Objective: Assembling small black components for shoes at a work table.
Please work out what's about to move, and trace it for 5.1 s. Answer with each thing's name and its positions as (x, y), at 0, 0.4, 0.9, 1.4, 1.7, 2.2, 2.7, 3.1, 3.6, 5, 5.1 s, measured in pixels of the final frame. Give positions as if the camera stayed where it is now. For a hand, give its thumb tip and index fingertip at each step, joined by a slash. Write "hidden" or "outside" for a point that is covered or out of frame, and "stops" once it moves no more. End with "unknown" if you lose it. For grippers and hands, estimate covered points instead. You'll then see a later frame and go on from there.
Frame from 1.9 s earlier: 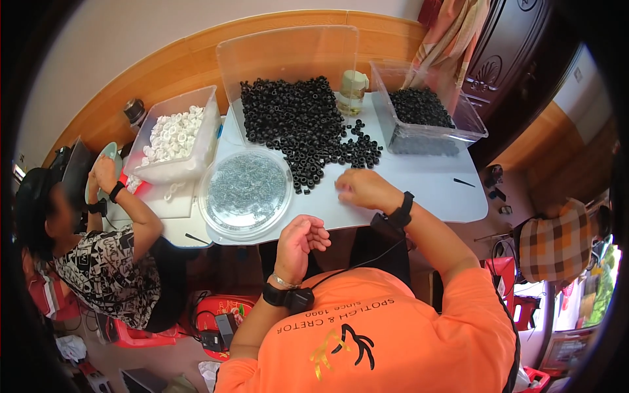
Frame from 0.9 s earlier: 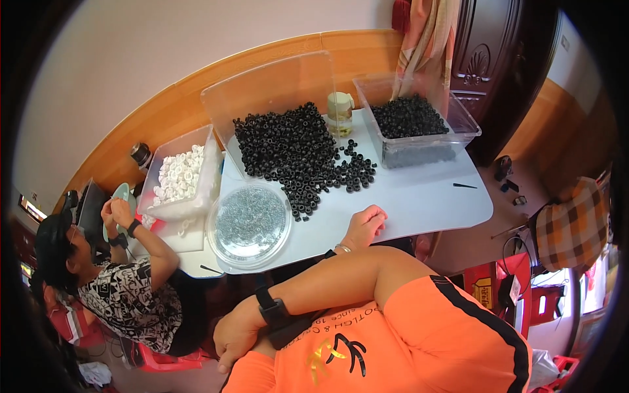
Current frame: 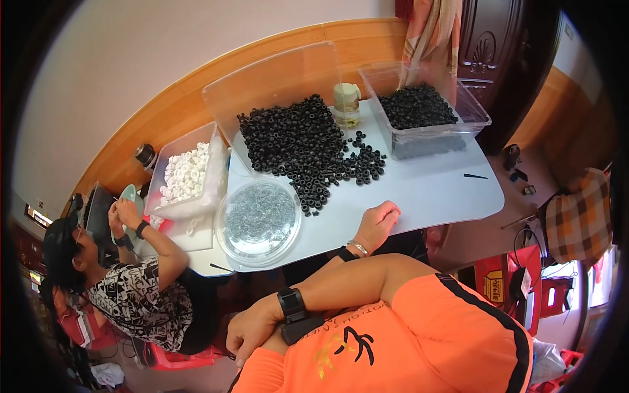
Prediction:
right hand: (242, 366)/(251, 358) (238, 365)/(254, 361) (241, 368)/(252, 357) (245, 370)/(255, 358) (244, 370)/(256, 361) (241, 363)/(257, 354) (242, 362)/(251, 351) (240, 366)/(252, 357) (243, 368)/(258, 363) (225, 345)/(241, 337) (219, 338)/(236, 332)

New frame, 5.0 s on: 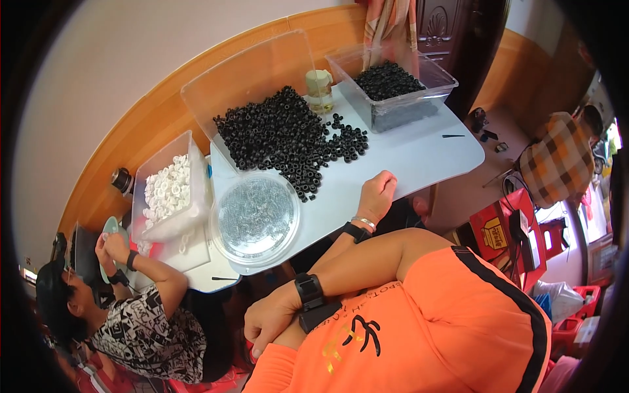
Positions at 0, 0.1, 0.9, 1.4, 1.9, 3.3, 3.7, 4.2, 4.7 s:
left hand: (393, 180)/(394, 182) (395, 180)/(395, 181) (391, 182)/(392, 184) (390, 183)/(390, 183) (386, 185)/(387, 185) (386, 185)/(388, 184) (387, 184)/(388, 184) (322, 209)/(328, 203) (291, 225)/(297, 222)
right hand: (258, 356)/(270, 343) (250, 349)/(263, 339) (249, 355)/(272, 355) (274, 360)/(281, 354) (291, 349)/(292, 341) (291, 342)/(296, 325) (293, 342)/(299, 325) (323, 261)/(318, 253) (316, 164)/(314, 157)

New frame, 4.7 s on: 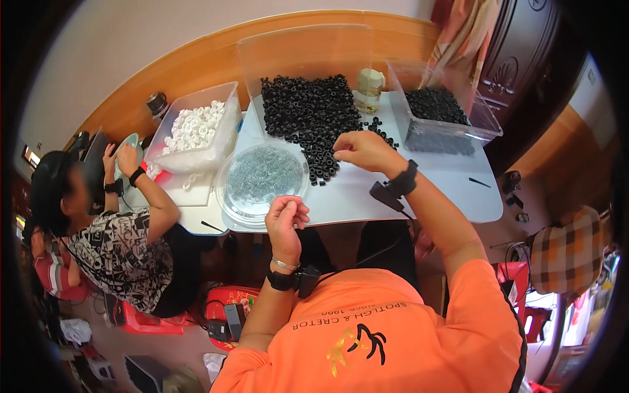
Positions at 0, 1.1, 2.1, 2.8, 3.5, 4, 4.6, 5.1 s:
left hand: (291, 202)/(298, 201) (297, 206)/(307, 206) (344, 190)/(347, 191) (343, 195)/(346, 196) stops

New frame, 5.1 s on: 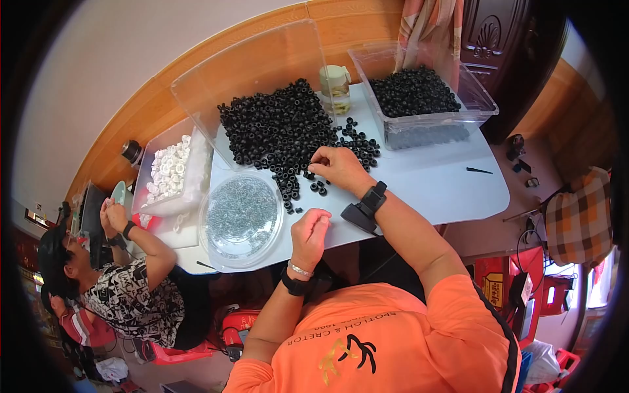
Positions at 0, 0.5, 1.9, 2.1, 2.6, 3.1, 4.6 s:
right hand: (312, 169)/(316, 164) (312, 170)/(315, 164) (313, 165)/(317, 160) (313, 163)/(317, 162) (319, 159)/(322, 152) (316, 156)/(323, 154) (322, 252)/(316, 237)

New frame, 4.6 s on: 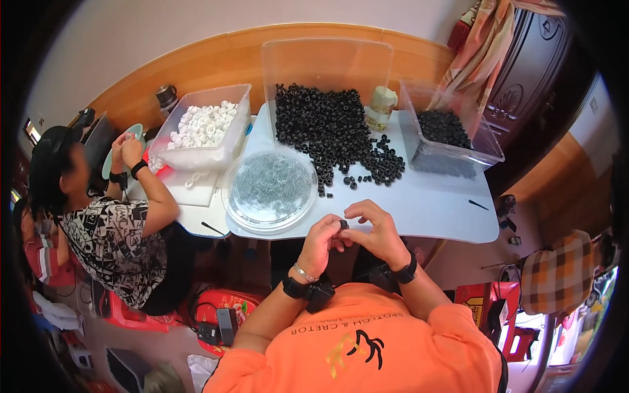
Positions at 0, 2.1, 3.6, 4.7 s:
black plastic ring housing: (343, 225) (324, 229) (284, 208) (310, 220)
left hand: (335, 222)/(346, 224) (317, 231)/(328, 229) (279, 210)/(290, 209) (303, 218)/(314, 220)
right hand: (347, 234)/(346, 220) (285, 181)/(284, 178) (291, 183)/(287, 186) (344, 213)/(342, 194)

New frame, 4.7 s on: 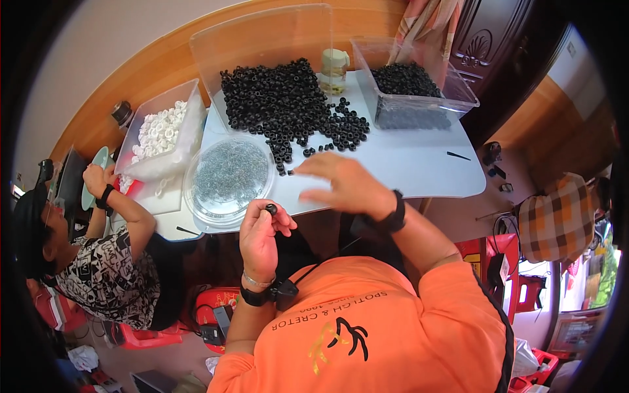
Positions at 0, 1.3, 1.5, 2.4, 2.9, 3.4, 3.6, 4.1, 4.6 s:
black plastic ring housing: (271, 209) (303, 220) (307, 220) (298, 217) (307, 218) stops
left hand: (263, 210)/(276, 208) (296, 223)/(311, 218) (300, 222)/(313, 220) (291, 215)/(303, 214) (295, 217)/(310, 217) (299, 217)/(316, 218) (297, 214)/(314, 218) (294, 214)/(316, 217) (293, 216)/(315, 225)
right hand: (306, 194)/(302, 173) (311, 201)/(303, 199) (316, 202)/(308, 200) (303, 215)/(299, 204) (309, 225)/(307, 206) (310, 227)/(309, 210) (308, 225)/(306, 209) (308, 220)/(309, 202) (305, 224)/(307, 208)

